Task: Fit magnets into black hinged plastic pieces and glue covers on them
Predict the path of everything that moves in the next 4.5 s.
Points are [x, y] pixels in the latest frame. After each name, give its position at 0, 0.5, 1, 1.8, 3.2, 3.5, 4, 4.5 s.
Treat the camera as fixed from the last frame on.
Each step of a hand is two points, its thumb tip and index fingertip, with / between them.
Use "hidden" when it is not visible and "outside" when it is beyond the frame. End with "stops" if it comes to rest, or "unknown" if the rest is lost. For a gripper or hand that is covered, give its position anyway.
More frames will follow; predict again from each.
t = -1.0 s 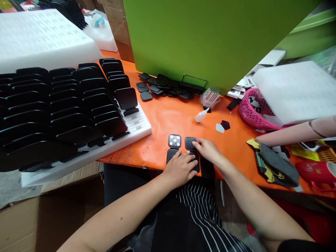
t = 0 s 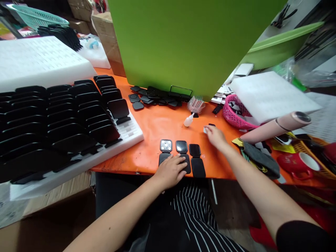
black hinged plastic piece: [165, 153] [167, 154] [167, 153] [166, 154] [162, 148] [133, 127] [123, 113] [122, 114]
black square cover: [212, 126] [215, 130] [193, 140] [166, 145] [168, 138] [145, 127] hidden hidden
left hand: [185, 172]/[188, 164] [167, 167]/[170, 162] [168, 163]/[171, 159] [169, 164]/[171, 159] [158, 163]/[153, 150] [125, 129]/[126, 122] [123, 112]/[123, 108] [171, 168]/[171, 161]
right hand: [206, 129]/[203, 127] [212, 131]/[219, 131] [195, 139]/[198, 143] [169, 143]/[174, 148] [167, 137]/[166, 140] [173, 136]/[169, 139] [183, 156]/[179, 149] [182, 161]/[181, 147]

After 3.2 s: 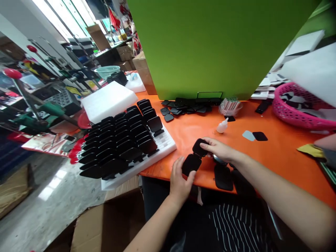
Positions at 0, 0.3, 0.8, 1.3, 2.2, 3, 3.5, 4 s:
black hinged plastic piece: [195, 157] [168, 140] [159, 127] [158, 128] hidden hidden hidden hidden
black hinged plastic piece: [223, 174] [223, 174] [224, 170] [224, 171] [161, 133] [161, 135] [161, 135] hidden
black hinged plastic piece: [240, 174] [240, 174] [240, 174] [240, 174] [242, 173] [233, 166] [187, 160] [164, 141]
black square cover: [201, 147] [179, 140] hidden hidden hidden hidden hidden hidden
left hand: [193, 172]/[187, 159] [162, 143]/[162, 136] [159, 126]/[158, 123] [208, 179]/[206, 171] [157, 132]/[158, 128] [209, 189]/[211, 184] [172, 164]/[168, 160] [160, 139]/[158, 136]
right hand: [200, 146]/[198, 148] [205, 145]/[202, 147] [221, 166]/[215, 158] [220, 172]/[216, 155] [236, 167]/[241, 158] [220, 164]/[224, 159] [199, 152]/[196, 154] [206, 158]/[203, 159]

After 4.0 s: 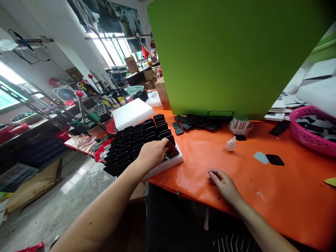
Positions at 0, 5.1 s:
foam tray of black pieces: [141, 148] [144, 131]
left hand: [168, 148]/[167, 145] [151, 160]/[147, 160]
right hand: [211, 173]/[209, 174] [177, 135]/[176, 132]

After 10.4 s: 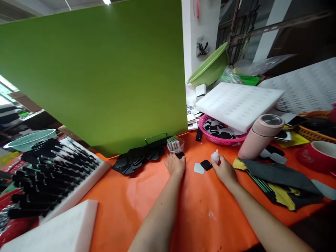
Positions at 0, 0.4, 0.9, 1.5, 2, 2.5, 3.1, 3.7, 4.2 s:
left hand: [183, 155]/[176, 152] [183, 159]/[177, 152] [187, 166]/[181, 157] [195, 165]/[184, 153] [192, 166]/[184, 156] [184, 144]/[180, 138] [182, 137]/[176, 138] [183, 136]/[176, 137] [181, 134]/[174, 136]
right hand: [212, 159]/[216, 157] [214, 158]/[216, 156] [219, 161]/[226, 154] [172, 148]/[173, 135] [179, 145]/[182, 133] [175, 166]/[176, 155] [175, 162]/[177, 152] [175, 170]/[178, 157] [174, 162]/[176, 153]

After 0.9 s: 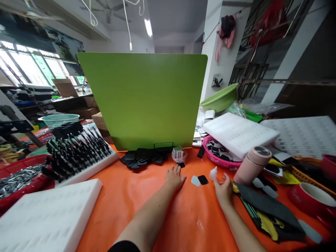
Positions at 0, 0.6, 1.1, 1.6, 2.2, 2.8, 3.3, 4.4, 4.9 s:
black square cover: [203, 180] [203, 180] [203, 180] [203, 180] [203, 180] [203, 180] [203, 180] [194, 198] [193, 201]
pale grey square cover: [195, 181] [195, 181] [195, 181] [195, 181] [195, 181] [195, 181] [195, 181] [185, 212] [190, 218]
black square cover: [181, 165] [181, 165] [181, 165] [180, 165] [179, 165] [180, 165] hidden [178, 210] [181, 219]
clear pack of magnets: [179, 155] [178, 155] [179, 155] [183, 156] [180, 156] [181, 155] [181, 155] [196, 162] [192, 162]
left hand: [186, 176]/[182, 167] [193, 176]/[186, 164] [190, 176]/[185, 166] [187, 156]/[185, 150] [187, 149]/[181, 149] [188, 149]/[181, 149] [186, 147]/[180, 148] [200, 165]/[198, 153] [176, 224]/[171, 202]
right hand: [215, 178]/[222, 175] [176, 157]/[179, 146] [182, 156]/[188, 146] [175, 173]/[178, 165] [176, 170]/[179, 162] [175, 177]/[179, 167] [175, 170]/[178, 162] [184, 219]/[182, 201] [169, 156]/[166, 151]

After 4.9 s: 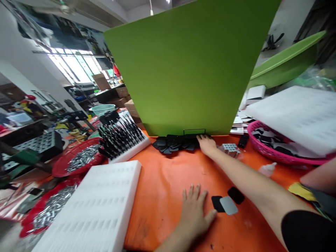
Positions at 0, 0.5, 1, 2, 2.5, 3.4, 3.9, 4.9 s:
bunch of black hinged pieces: [204, 140] [197, 144] [193, 189] [190, 193] [182, 203] stops
black hinged plastic piece: hidden hidden hidden hidden outside [204, 251] outside outside
short stack of silver magnets: hidden hidden hidden outside [200, 244] [219, 246] [219, 251] outside
left hand: [218, 215]/[209, 190] [216, 204]/[215, 191] [187, 200]/[184, 178] [196, 213]/[192, 201] outside outside outside outside
right hand: [203, 142]/[198, 137] [202, 149]/[199, 144] [203, 191]/[198, 174] outside [203, 250]/outside [208, 249]/outside outside outside

